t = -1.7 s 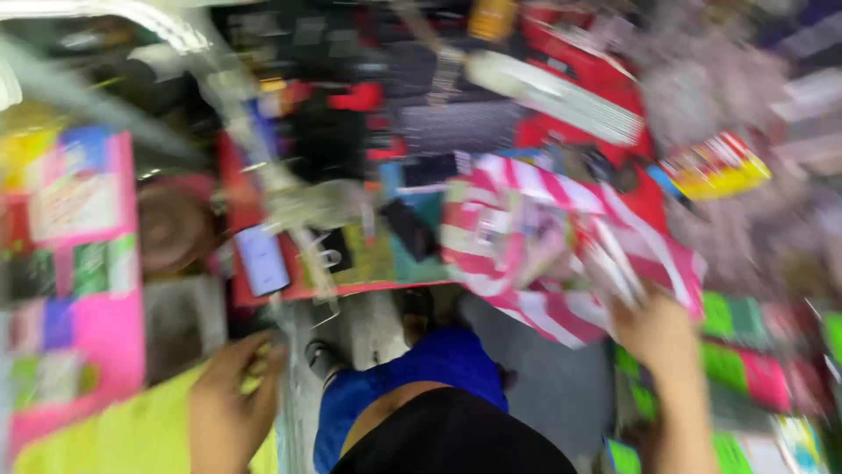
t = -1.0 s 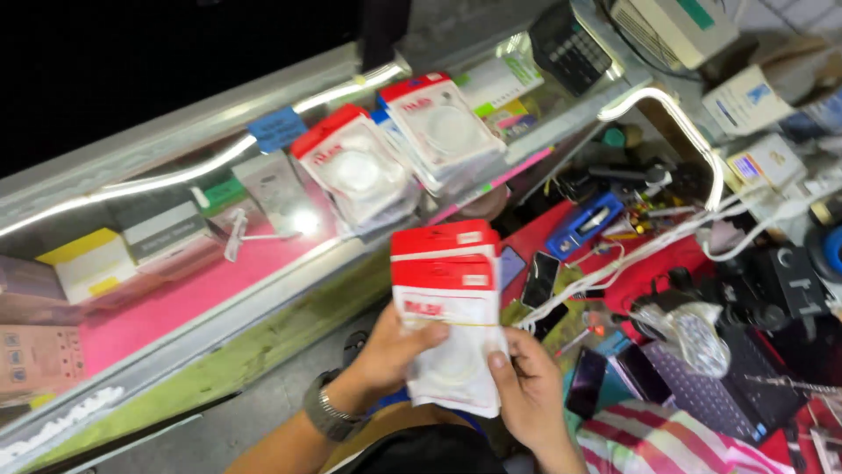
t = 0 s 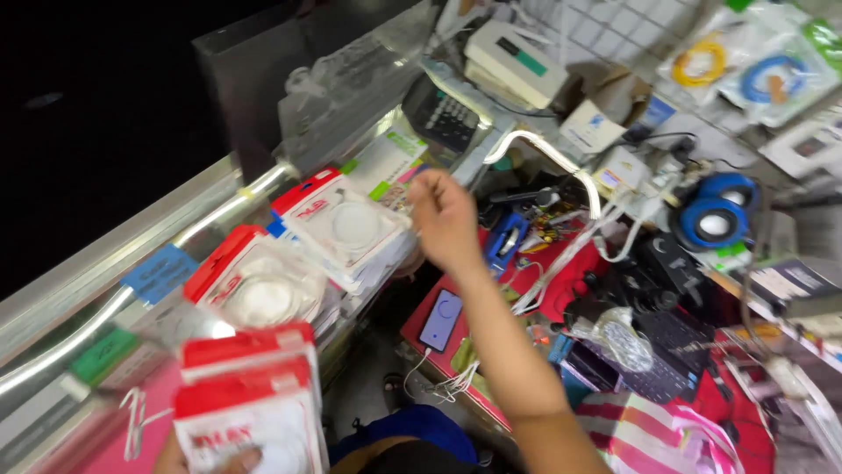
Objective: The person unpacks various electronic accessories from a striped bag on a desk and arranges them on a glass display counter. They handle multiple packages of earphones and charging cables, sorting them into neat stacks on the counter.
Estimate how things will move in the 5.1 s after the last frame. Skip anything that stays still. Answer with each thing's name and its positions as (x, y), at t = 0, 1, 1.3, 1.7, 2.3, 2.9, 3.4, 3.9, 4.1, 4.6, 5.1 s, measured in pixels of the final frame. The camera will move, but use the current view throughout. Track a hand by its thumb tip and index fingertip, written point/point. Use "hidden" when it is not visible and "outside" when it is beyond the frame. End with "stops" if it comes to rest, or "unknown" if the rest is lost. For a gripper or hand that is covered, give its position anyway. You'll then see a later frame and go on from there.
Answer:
bunch of red and white packs of white cables: (250, 415) (243, 383) (245, 379) (261, 363) (283, 346) (375, 250) (319, 354) (344, 310) (350, 293) (234, 381) (335, 327)
red and white pack with black cable: hidden hidden hidden hidden hidden (196, 399) (235, 362) (298, 306) (307, 292) (136, 428) (143, 424)
red and white pack with black cable: hidden (138, 437) (134, 445) (168, 413) (168, 410) (87, 463) (164, 420) (246, 337) (256, 327) outside outside
white display hook: (134, 421) hidden hidden hidden hidden hidden hidden (105, 433) outside outside outside
left hand: (252, 446)/(227, 405) (154, 433)/(154, 404) (176, 418)/(129, 407) (246, 440)/(148, 384) (209, 423)/(160, 385) (196, 438)/(124, 420) (214, 423)/(156, 405) (163, 435)/(140, 413) outside outside outside
right hand: (419, 181)/(414, 193) (249, 401)/(244, 363) (247, 400)/(238, 359) (252, 384)/(246, 346) (281, 353)/(266, 335) (391, 285)/(368, 247) (316, 372)/(294, 328) (351, 332)/(333, 290) (355, 323)/(333, 279) (238, 393)/(221, 359) (333, 349)/(329, 299)

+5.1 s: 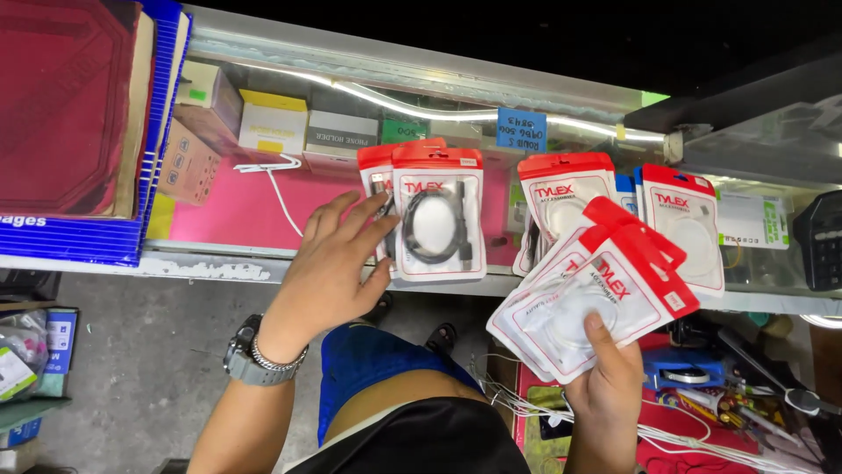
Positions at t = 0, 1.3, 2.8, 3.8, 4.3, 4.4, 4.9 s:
bunch of red and white packs of white cables: (599, 300) (561, 332) (605, 332) (632, 333) (560, 312) (584, 308) (590, 328)
red and white pack with black cable: (438, 215) (355, 175) (347, 195) stops
red and white pack with black cable: (378, 204) (297, 194) stops
red and white packs with white cable: hidden hidden (484, 262) (501, 273) (506, 299) (488, 281) (465, 222)
left hand: (386, 263)/(396, 216) (304, 240)/(324, 188) (441, 267)/(450, 250) (447, 274)/(456, 257) (488, 304)/(484, 279) (465, 281)/(451, 248) (479, 255)/(466, 208)
right hand: (591, 316)/(607, 274) (559, 341)/(565, 302) (599, 343)/(604, 301) (635, 348)/(647, 302) (553, 322)/(561, 291) (568, 320)/(581, 288) (578, 343)/(584, 310)

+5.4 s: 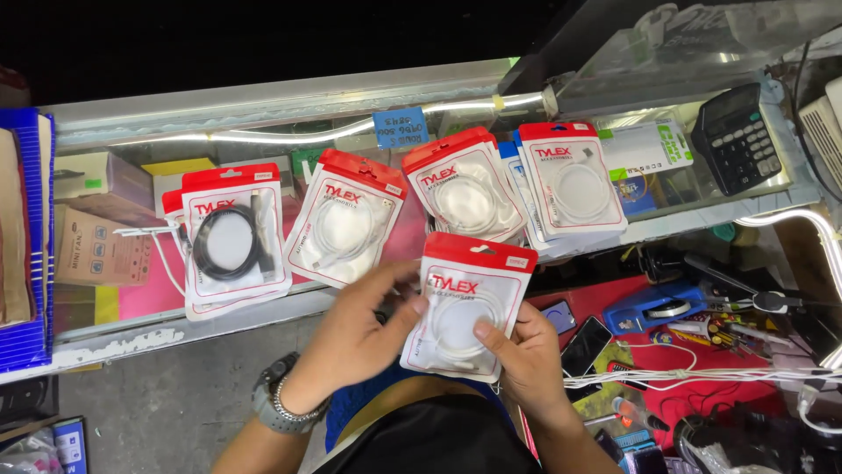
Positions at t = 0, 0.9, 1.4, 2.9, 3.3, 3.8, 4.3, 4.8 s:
bunch of red and white packs of white cables: (466, 309) (345, 219) (354, 206) (201, 242) stops
stack of red and white cable packs: (463, 191) (463, 191) (463, 191) (463, 191) (463, 191) (435, 190) (447, 200) (507, 190)
left hand: (420, 298)/(424, 266) (377, 229)/(311, 170) (390, 241)/(332, 167) (421, 298)/(403, 252) (415, 286)/(398, 245) (449, 219)/(401, 186) (413, 226)/(398, 192) (378, 221)/(355, 190)
right hand: (477, 325)/(479, 296) (481, 342)/(474, 333) (488, 337)/(481, 330) (535, 214)/(601, 179) (551, 208)/(607, 176) (445, 225)/(480, 194) (427, 229)/(458, 186) (488, 206)/(497, 167)

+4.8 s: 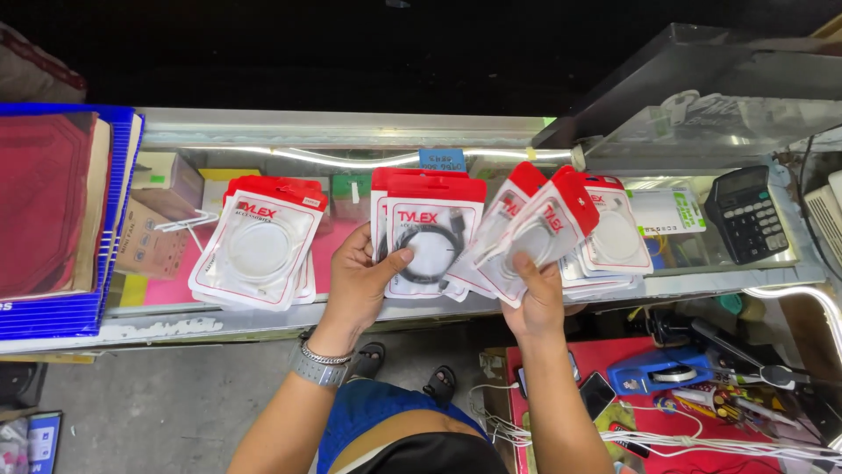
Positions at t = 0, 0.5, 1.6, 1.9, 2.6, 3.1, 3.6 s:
stack of red and white cable packs: (534, 237) (577, 260) (521, 219) (517, 220) (451, 242) (411, 237) (405, 234)
bunch of red and white packs of black cables: (424, 237) (417, 239) (364, 220) (362, 218) (363, 219) (342, 213) (344, 213)
left hand: (416, 249)/(398, 219) (404, 251)/(357, 213) (410, 272)/(393, 236) (435, 291)/(391, 232) (440, 303)/(403, 237) (419, 305)/(375, 232) (424, 301)/(385, 232)
right hand: (517, 249)/(527, 215) (564, 281)/(569, 246) (507, 237)/(528, 212) (517, 236)/(532, 210) (480, 240)/(485, 235) (425, 250)/(450, 241) (432, 259)/(442, 221)

